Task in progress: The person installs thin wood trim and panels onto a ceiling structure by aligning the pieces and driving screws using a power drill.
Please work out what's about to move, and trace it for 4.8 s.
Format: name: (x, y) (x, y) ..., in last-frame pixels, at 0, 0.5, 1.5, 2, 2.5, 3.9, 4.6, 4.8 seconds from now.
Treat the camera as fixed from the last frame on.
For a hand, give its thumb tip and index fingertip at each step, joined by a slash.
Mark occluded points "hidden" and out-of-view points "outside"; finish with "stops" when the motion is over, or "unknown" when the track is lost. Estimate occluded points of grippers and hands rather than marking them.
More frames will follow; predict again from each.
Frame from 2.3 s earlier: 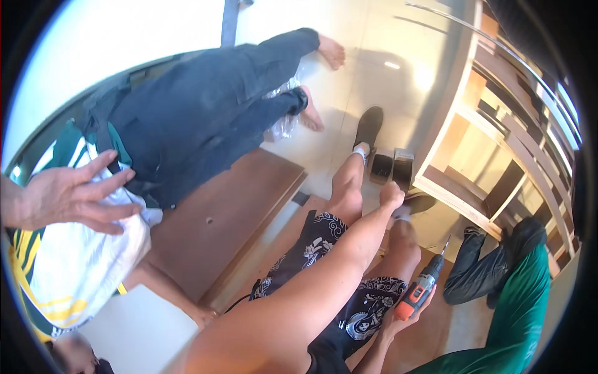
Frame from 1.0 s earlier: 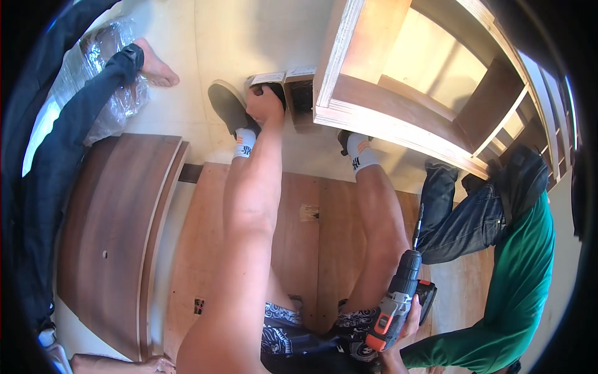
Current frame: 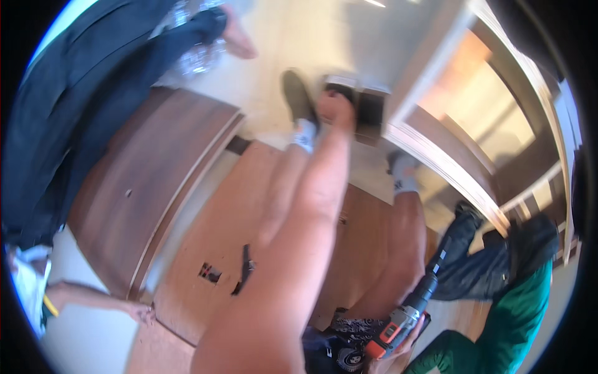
orange and black cordless drill: (404, 320) (411, 318) outside hidden hidden (149, 363) (139, 304) (144, 297)
small black screw: hidden hidden hidden hidden hidden (161, 330) (164, 306) (170, 304)
left hand: (340, 98)/(339, 95) (338, 98)/(337, 97) outside outside outside (160, 343)/(154, 342) (151, 302)/(151, 297) (155, 302)/(159, 291)
right hand: (396, 324)/(424, 320) (403, 321)/(428, 317) outside unknown

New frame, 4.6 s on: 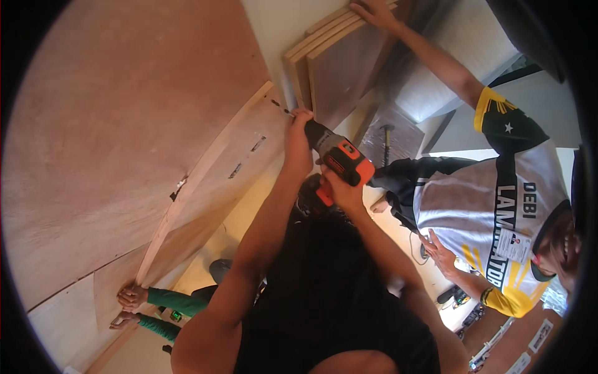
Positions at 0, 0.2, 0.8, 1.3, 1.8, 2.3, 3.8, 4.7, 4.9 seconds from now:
orange and black cordless drill: (338, 154) (332, 150) (310, 162) (294, 161) (304, 164) (309, 167) (311, 169) (299, 158) (298, 156)
small black screw: (275, 102) (265, 102) (245, 113) (233, 116) (238, 116) (241, 116) stops
left hand: (306, 114)/(308, 113) (299, 114)/(294, 105) (278, 125)/(250, 116) (273, 137)/(274, 133) (288, 145)/(293, 150) (293, 147)/(295, 150) (298, 149)/(297, 153) (339, 194)/(329, 180) (345, 190)/(335, 176)
right hand: (323, 168)/(325, 163) (319, 166)/(320, 161) (297, 179)/(299, 171) (287, 178)/(286, 168) (293, 187)/(290, 179) (294, 190)/(292, 183) (298, 191)/(300, 168) (300, 183)/(304, 152) (303, 184)/(305, 156)

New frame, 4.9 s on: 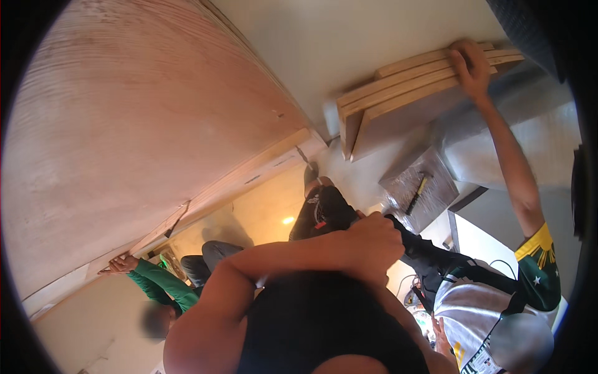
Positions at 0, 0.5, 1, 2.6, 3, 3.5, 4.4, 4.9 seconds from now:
orange and black cordless drill: (344, 217) (342, 226) (366, 214) (357, 237) (317, 217) (298, 209) (286, 186) (291, 190)
left hand: (377, 279)/(373, 259) (381, 285)/(379, 268) (397, 258)/(403, 244) (309, 329)/(304, 319) (264, 310)/(261, 307) (206, 284)/(207, 280) (220, 325)/(224, 319) (242, 327)/(247, 316)
right hand: (336, 244)/(350, 216) (337, 245)/(346, 223) (358, 233)/(361, 211) (364, 110)/(349, 113) (325, 222)/(309, 205) (300, 197)/(300, 184) (305, 171)/(311, 171) (294, 177)/(295, 173)

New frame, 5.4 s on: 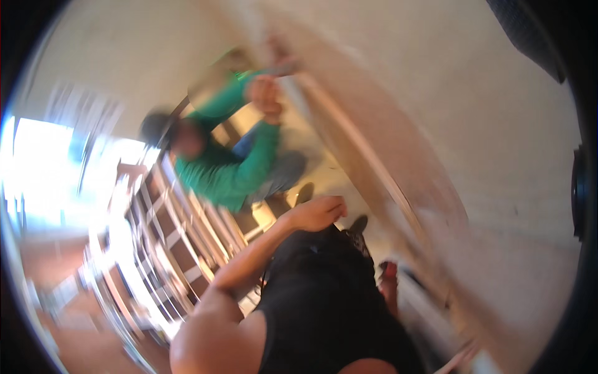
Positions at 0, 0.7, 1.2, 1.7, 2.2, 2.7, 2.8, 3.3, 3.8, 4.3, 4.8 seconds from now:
orange and black cordless drill: (389, 271) (349, 269) (350, 283) (357, 286) (346, 304) (324, 294) (314, 309) (298, 302) (307, 315) (312, 309) (329, 279)
small black screw: hidden hidden hidden hidden hidden hidden hidden (373, 235) (372, 248) (381, 249) (403, 235)
left hand: (346, 209)/(344, 213) (325, 216)/(319, 222) (348, 228)/(346, 230) (356, 262)/(355, 268) (334, 270)/(328, 275) (314, 250)/(311, 253) (322, 235)/(317, 238) (371, 229)/(370, 237) (371, 243)/(371, 250) (378, 248)/(376, 252) (399, 234)/(395, 242)
right hand: (384, 275)/(385, 268) (337, 265)/(352, 265) (335, 278)/(365, 287) (337, 281)/(373, 294) (322, 292)/(349, 302) (303, 283)/(332, 296) (294, 291)/(324, 310) (284, 293)/(319, 305) (291, 307)/(325, 311) (300, 300)/(332, 311) (317, 278)/(349, 287)

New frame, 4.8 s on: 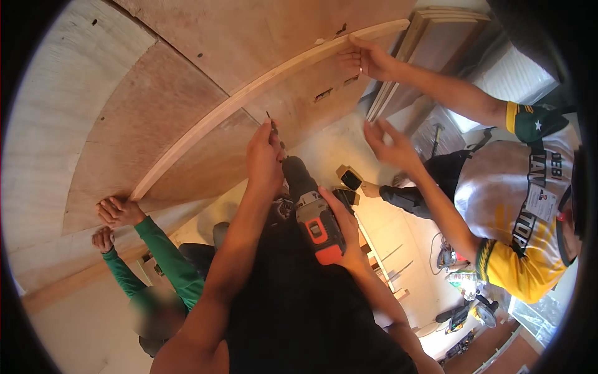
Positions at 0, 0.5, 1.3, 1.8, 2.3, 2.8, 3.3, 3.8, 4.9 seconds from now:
orange and black cordless drill: (313, 215) (297, 208) (294, 206) (299, 189) (296, 185) (294, 184) (294, 184) (300, 188) (307, 196)
small black screw: (269, 117) (253, 114) (253, 115) (253, 105) (249, 103) (247, 104) (245, 106) (248, 104) (252, 109)
left hand: (267, 122)/(279, 127) (252, 121)/(262, 120) (251, 119)/(261, 118) (251, 111)/(256, 105) (250, 115)/(253, 106) (246, 110)/(250, 105) (251, 115)/(264, 115) (297, 165)/(297, 165) (196, 139)/(210, 139)
right hand: (313, 230)/(325, 188) (298, 221)/(305, 180) (292, 219)/(303, 180) (291, 200)/(308, 162) (291, 194)/(302, 159) (291, 194)/(300, 159) (287, 196)/(299, 159) (290, 196)/(306, 162) (295, 206)/(309, 170)

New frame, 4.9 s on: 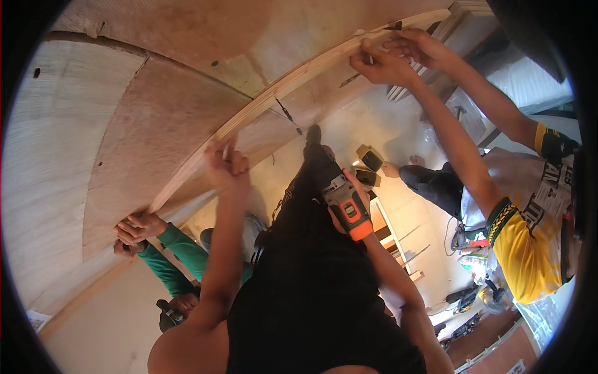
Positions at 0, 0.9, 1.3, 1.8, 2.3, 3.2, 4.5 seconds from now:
orange and black cordless drill: (343, 198) (345, 218) (344, 215) (346, 209) (350, 194) (323, 204) (308, 212)
left hand: (217, 140)/(232, 138) (209, 147)/(216, 147) (209, 148)/(216, 147) (205, 156)/(215, 149) (207, 151)/(214, 148) (212, 146)/(219, 146) (255, 214)/(258, 209)
right hand: (329, 207)/(345, 171) (327, 217)/(342, 186) (331, 209)/(338, 187) (335, 208)/(346, 180) (338, 193)/(343, 161) (330, 199)/(335, 168) (312, 228)/(300, 194)

